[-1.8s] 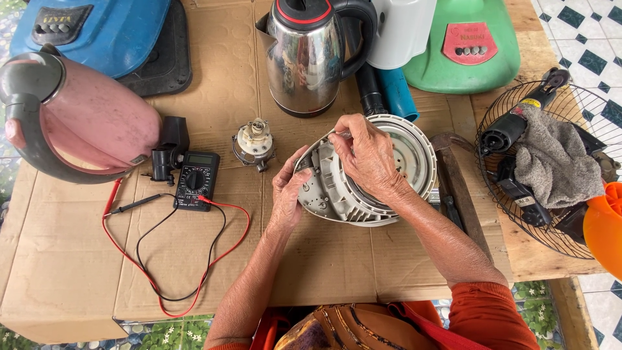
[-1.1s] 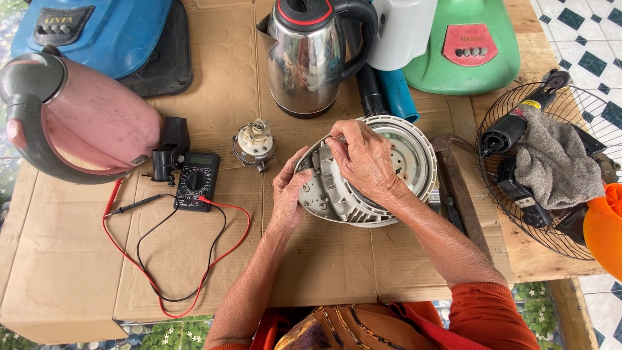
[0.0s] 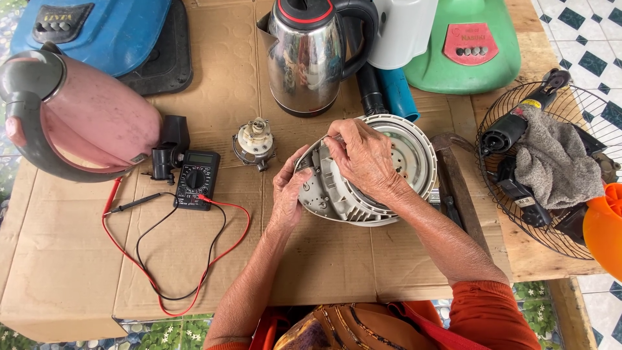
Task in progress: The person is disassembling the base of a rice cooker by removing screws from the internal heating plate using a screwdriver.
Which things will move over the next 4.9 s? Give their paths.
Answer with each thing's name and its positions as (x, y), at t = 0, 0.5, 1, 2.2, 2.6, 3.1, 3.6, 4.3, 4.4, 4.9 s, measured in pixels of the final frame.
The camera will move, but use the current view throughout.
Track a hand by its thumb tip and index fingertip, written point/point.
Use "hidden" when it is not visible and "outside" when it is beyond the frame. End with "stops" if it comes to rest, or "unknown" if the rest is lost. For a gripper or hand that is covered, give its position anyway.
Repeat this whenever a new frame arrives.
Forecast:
right hand: (328, 137)/(333, 134) (328, 137)/(332, 135) (327, 138)/(330, 135) (322, 141)/(328, 135) (326, 140)/(323, 127) (327, 143)/(320, 133) (329, 146)/(324, 135) (334, 138)/(331, 130) stops

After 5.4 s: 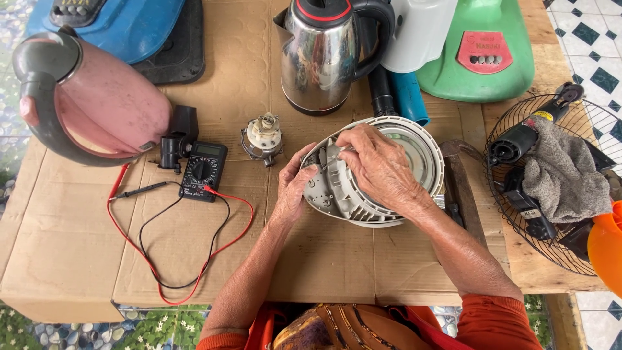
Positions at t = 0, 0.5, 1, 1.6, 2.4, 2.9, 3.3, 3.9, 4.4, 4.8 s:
clear-handled tester screwdriver: (344, 149) (344, 149) (343, 150) (339, 157) (332, 147) (335, 146) (337, 153) (343, 147) (339, 150) (337, 153)
right hand: (339, 153)/(338, 143) (340, 149)/(340, 143) (339, 152)/(340, 145) (337, 158)/(336, 151) (326, 153)/(338, 150) (328, 153)/(333, 135) (326, 159)/(327, 150) (328, 153)/(336, 133) (325, 152)/(327, 130) (344, 145)/(324, 133)

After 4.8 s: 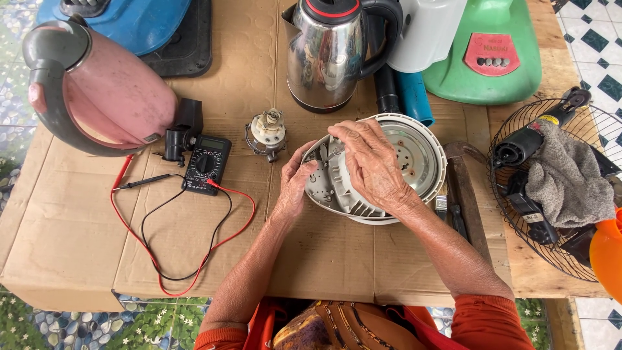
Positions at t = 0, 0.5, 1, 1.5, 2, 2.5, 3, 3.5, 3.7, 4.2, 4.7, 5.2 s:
clear-handled tester screwdriver: (340, 150) (338, 151) (343, 149) (340, 145) (338, 155) (342, 150) (339, 147) (341, 133) (341, 128) (352, 131) (355, 136) (358, 138)
left hand: (318, 163)/(319, 141) (317, 163)/(318, 141) (317, 163)/(318, 142) (317, 163)/(319, 141) (317, 164)/(318, 142) (317, 163)/(318, 142) (317, 163)/(318, 142) (318, 164)/(320, 142) (317, 163)/(318, 142) (317, 163)/(318, 141) (317, 162)/(318, 141) (312, 165)/(316, 158)
right hand: (347, 141)/(327, 129) (341, 146)/(330, 132) (338, 151)/(340, 133) (336, 149)/(338, 139) (344, 153)/(340, 148) (341, 152)/(335, 136) (344, 150)/(336, 140) (334, 148)/(326, 133) (344, 135)/(340, 122) (353, 139)/(348, 127) (353, 142)/(350, 134) (355, 143)/(349, 137)

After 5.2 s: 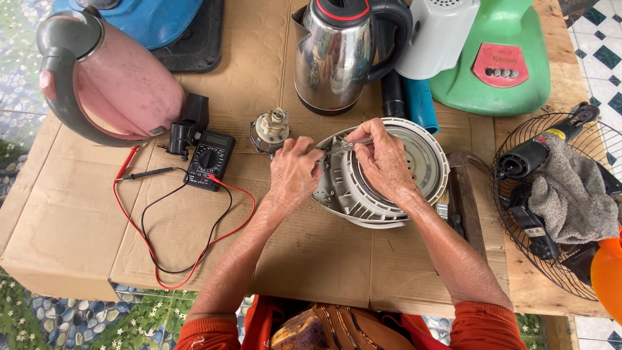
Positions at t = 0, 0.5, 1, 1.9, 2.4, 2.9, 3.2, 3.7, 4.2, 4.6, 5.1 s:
round white plastic lid with metal plate: (381, 173) (379, 172) (379, 172) (378, 177) (377, 175) (391, 152) (377, 178) (373, 190) (378, 186) (399, 151) (376, 169)
clear-handled tester screwdriver: (362, 142) (392, 157) (405, 242) (331, 240) stops
left hand: (315, 167)/(319, 159) (319, 159)/(319, 156) (283, 191)/(284, 192) (323, 195)/(321, 175) (314, 204)/(312, 188) (292, 128)/(318, 126) (299, 138)/(313, 132) (307, 148)/(314, 130) (297, 144)/(313, 140) (317, 147)/(319, 118) (298, 152)/(301, 135)
right hand: (358, 146)/(353, 140) (402, 158)/(408, 152) (428, 245)/(430, 241) (440, 213)/(463, 198) (431, 192)/(447, 162) (422, 191)/(483, 129) (406, 205)/(448, 178) (411, 228)/(446, 216) (407, 212)/(451, 189) (410, 200)/(470, 162) (426, 183)/(420, 189)

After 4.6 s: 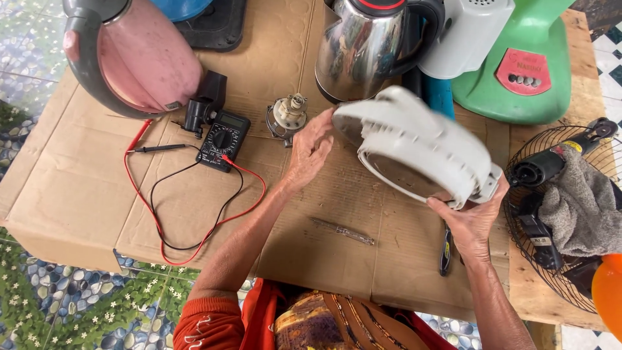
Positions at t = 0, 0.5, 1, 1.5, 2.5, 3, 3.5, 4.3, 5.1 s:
round white plastic lid with metal plate: (416, 149) (389, 165) stops
clear-handled tester screwdriver: (344, 230) (344, 230) (344, 230) (340, 230) (381, 214) (387, 163) (348, 119) (354, 126) (366, 145)
left hand: (333, 138)/(337, 108) (313, 141)/(316, 125) (314, 150)/(317, 136) (304, 146)/(314, 139) (305, 150)/(313, 144) (304, 151)/(312, 142) (310, 150)/(314, 141) (312, 153)/(316, 143) (293, 140)/(301, 134)
right hand: (420, 199)/(486, 166) (437, 184)/(429, 189) (455, 179)/(469, 173) (360, 243)/(356, 231) (399, 219)/(402, 207) (396, 174)/(404, 165) (349, 129)/(351, 119) (348, 130)/(350, 123) (371, 150)/(370, 145)

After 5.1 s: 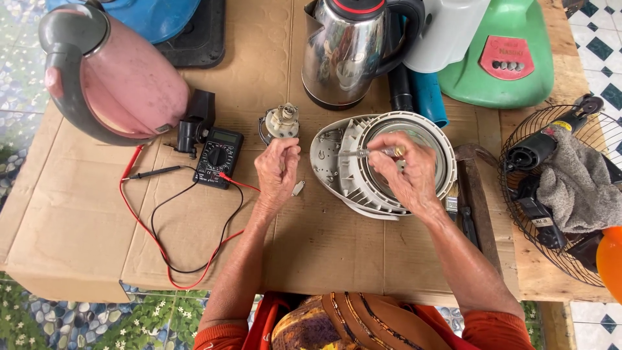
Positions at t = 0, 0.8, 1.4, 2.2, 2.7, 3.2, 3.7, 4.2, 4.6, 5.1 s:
clear-handled tester screwdriver: (371, 153) (386, 164) (383, 172) (377, 193) (359, 150) (344, 137) (352, 142) (353, 146) (356, 147) (364, 139)
small whitish plastic piece: (298, 188) (302, 186) (298, 181) (310, 170) (305, 170) stops
left hand: (290, 148)/(298, 142) (300, 194)/(294, 191) (295, 183)/(292, 180) (307, 165)/(302, 164) (298, 170)/(302, 170) stops
right hand: (371, 151)/(369, 146) (389, 163)/(390, 158) (390, 169)/(390, 163) (378, 191)/(378, 182) (349, 151)/(347, 148) (334, 140)/(341, 137) (341, 149)/(346, 147) (343, 150)/(343, 149) (343, 149)/(340, 145) (358, 137)/(354, 133)

